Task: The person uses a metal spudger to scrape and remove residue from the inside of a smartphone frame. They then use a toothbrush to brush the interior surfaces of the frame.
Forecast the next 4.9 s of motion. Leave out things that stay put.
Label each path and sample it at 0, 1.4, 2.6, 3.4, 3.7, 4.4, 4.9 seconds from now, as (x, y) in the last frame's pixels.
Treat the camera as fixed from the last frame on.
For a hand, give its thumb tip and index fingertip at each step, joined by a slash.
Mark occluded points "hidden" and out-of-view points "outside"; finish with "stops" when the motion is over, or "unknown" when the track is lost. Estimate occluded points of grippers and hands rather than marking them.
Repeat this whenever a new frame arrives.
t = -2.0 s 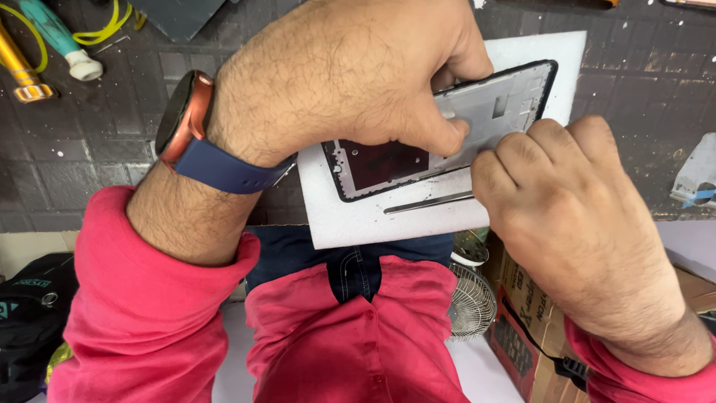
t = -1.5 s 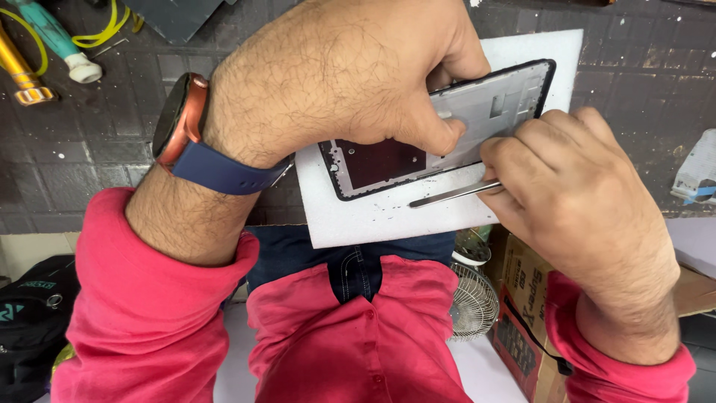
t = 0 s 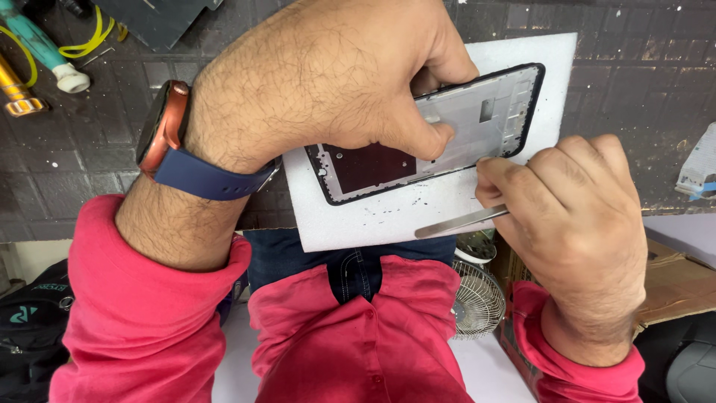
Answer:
black and silver smartphone frame: (431, 134) (428, 134) (452, 146) (451, 141) (428, 132) (424, 126) (414, 120)
metal tweezers (scraping tool): (496, 212) (644, 187) (600, 182) (584, 178) (603, 172) (657, 179) (618, 167)
left hand: (425, 145)/(450, 109) (427, 146)/(460, 102) (439, 146)/(435, 128) (437, 140)/(433, 125) (446, 130)/(474, 94) (438, 128)/(481, 82) (426, 124)/(486, 56)
right hand: (492, 188)/(492, 174) (612, 199)/(571, 197) (561, 166)/(574, 170) (540, 162)/(544, 169) (574, 154)/(593, 146) (639, 172)/(624, 161) (592, 163)/(599, 157)

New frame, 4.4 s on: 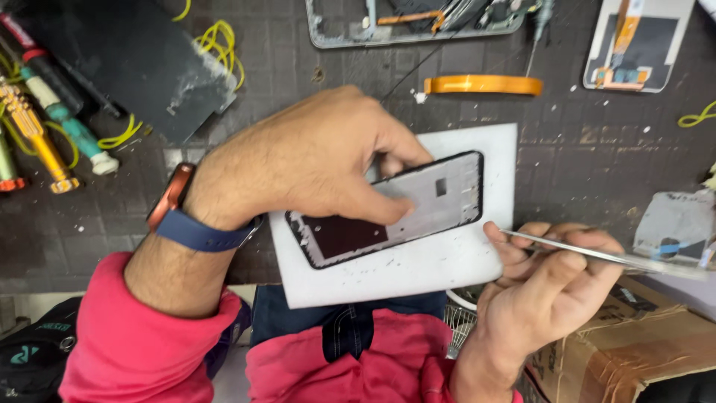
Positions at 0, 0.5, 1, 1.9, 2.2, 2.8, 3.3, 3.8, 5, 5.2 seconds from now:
black and silver smartphone frame: (392, 210) (383, 205) (384, 209) (372, 221) (373, 219) (369, 219) stops
metal tweezers (scraping tool): (599, 254) (567, 241) (523, 283) (514, 278) (516, 276) (505, 267) (489, 270) (488, 270) (480, 276) (477, 274)
left hand: (402, 214)/(437, 175) (392, 209)/(439, 156) (392, 209)/(448, 160) (382, 222)/(446, 174) (379, 221)/(445, 170) (376, 216)/(439, 176) (373, 216)/(435, 178) (375, 214)/(436, 174) stops
right hand: (581, 249)/(573, 236) (543, 238)/(554, 230) (498, 279)/(512, 270) (489, 261)/(507, 258) (489, 260)/(506, 256) (472, 249)/(485, 248) (463, 249)/(469, 248) (458, 251)/(468, 250) (446, 255)/(455, 253) (445, 254)/(453, 251)

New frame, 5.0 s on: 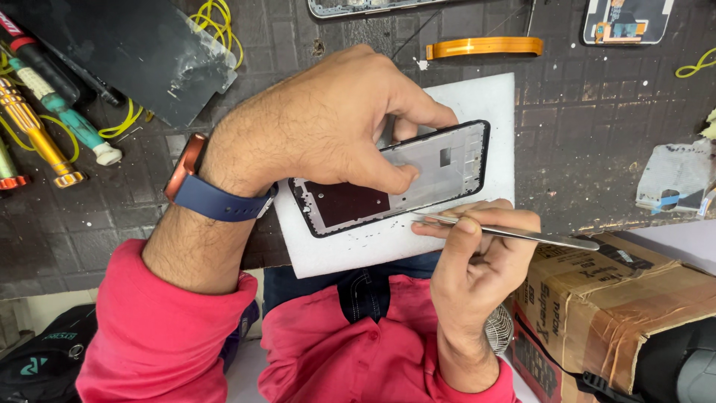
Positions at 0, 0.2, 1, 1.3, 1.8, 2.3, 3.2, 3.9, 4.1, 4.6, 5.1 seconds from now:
metal tweezers (scraping tool): (506, 232) (503, 229) (490, 226) (495, 226) (406, 251) (385, 230) (440, 280) (554, 253) (526, 236) (480, 224) (481, 220)
left hand: (398, 181)/(460, 127) (401, 177)/(458, 126) (397, 178)/(451, 127) (393, 177)/(446, 131) (391, 178)/(446, 130) (392, 181)/(447, 127) (394, 178)/(440, 131) (414, 178)/(447, 135) (406, 165)/(425, 124) stops
right hand: (469, 215)/(478, 212) (468, 213)/(476, 210) (457, 215)/(460, 210) (461, 213)/(462, 210) (402, 240)/(404, 219) (403, 223)/(394, 207) (437, 268)/(435, 272) (503, 259)/(496, 251) (484, 235)/(487, 228) (446, 215)/(457, 206) (444, 212)/(456, 204)

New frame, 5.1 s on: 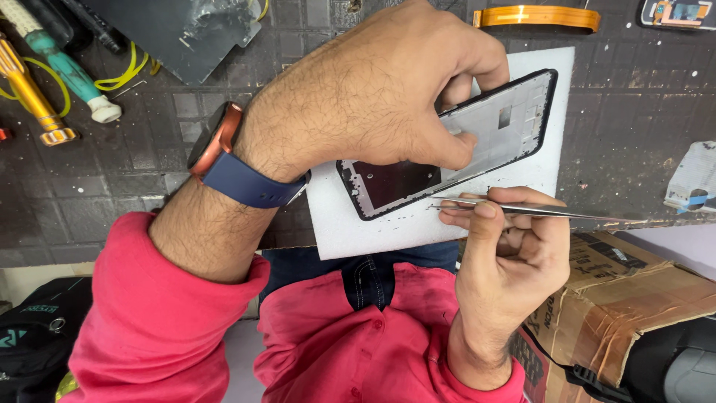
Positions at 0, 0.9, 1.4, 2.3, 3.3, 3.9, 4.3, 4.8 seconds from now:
metal tweezers (scraping tool): (526, 209) (513, 215) (523, 212) (521, 207) (491, 211) (489, 203) (471, 277) (386, 240)
left hand: (453, 146)/(478, 100) (451, 150)/(474, 101) (450, 151)/(476, 103) (454, 152)/(474, 109) (455, 149)/(466, 102) (453, 148)/(469, 96) (454, 147)/(461, 100) (455, 145)/(468, 96)
right hand: (485, 198)/(498, 191) (466, 204)/(466, 200) (484, 198)/(484, 195) (479, 196)/(478, 190) (433, 205)/(436, 198) (437, 208)/(433, 208) (430, 247)/(439, 231) (402, 222)/(395, 209)

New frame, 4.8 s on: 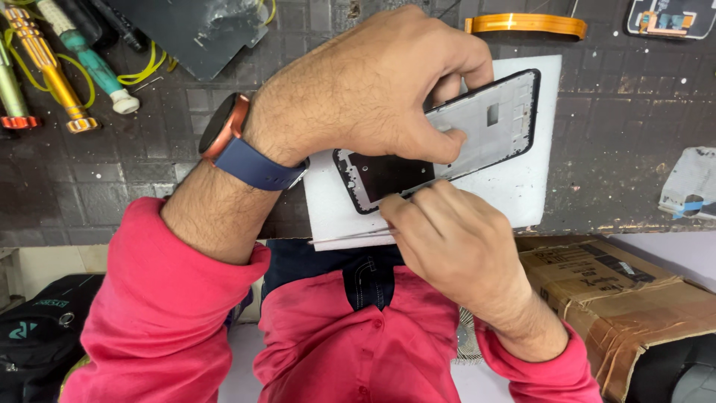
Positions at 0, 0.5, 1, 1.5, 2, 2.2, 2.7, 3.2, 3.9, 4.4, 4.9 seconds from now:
black and silver smartphone frame: (439, 142) (439, 142) (440, 141) (439, 139) (441, 142) (436, 142) (440, 144) (441, 144) (486, 106) (463, 121) (463, 120)
metal tweezers (scraping tool): (383, 233) (381, 224) (382, 234) (596, 228) (619, 191) (551, 207) (424, 236) (521, 240) (669, 154) (658, 178) (523, 303)
left hand: (449, 142)/(461, 95) (446, 141)/(460, 93) (447, 141)/(461, 93) (452, 143)/(454, 94) (456, 146)/(458, 93) (452, 145)/(452, 92) (449, 146)/(460, 94) (453, 148)/(459, 93) (477, 116)/(517, 29) (471, 122)/(470, 73) (470, 121)/(461, 70)
right hand: (399, 216)/(391, 203) (398, 206)/(392, 190) (396, 214)/(396, 202) (550, 235)/(510, 229) (572, 196)/(564, 179) (503, 216)/(509, 208) (419, 198)/(422, 192) (490, 195)/(492, 192) (616, 147)/(621, 137) (596, 164)/(623, 154) (484, 264)/(509, 260)

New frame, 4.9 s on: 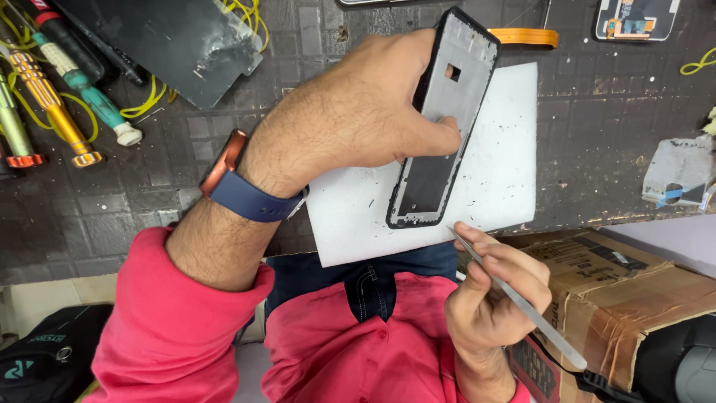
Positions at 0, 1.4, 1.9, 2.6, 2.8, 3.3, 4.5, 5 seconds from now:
metal tweezers (scraping tool): (515, 297) (466, 307) (475, 305) (472, 305) (474, 298) (472, 288) (486, 290) (498, 283)
left hand: (449, 129)/(436, 82) (450, 125)/(448, 69) (442, 130)/(442, 84) (455, 128)/(457, 77) (454, 128)/(454, 80) (456, 127)/(455, 76) (452, 134)/(449, 80) (444, 133)/(440, 84)
right hand: (475, 262)/(498, 256) (457, 243)/(451, 252) (462, 239)/(458, 248) (461, 244)/(457, 253) (462, 235)/(462, 242) (464, 228)/(460, 236) (462, 228)/(465, 237) (470, 225)/(470, 232)

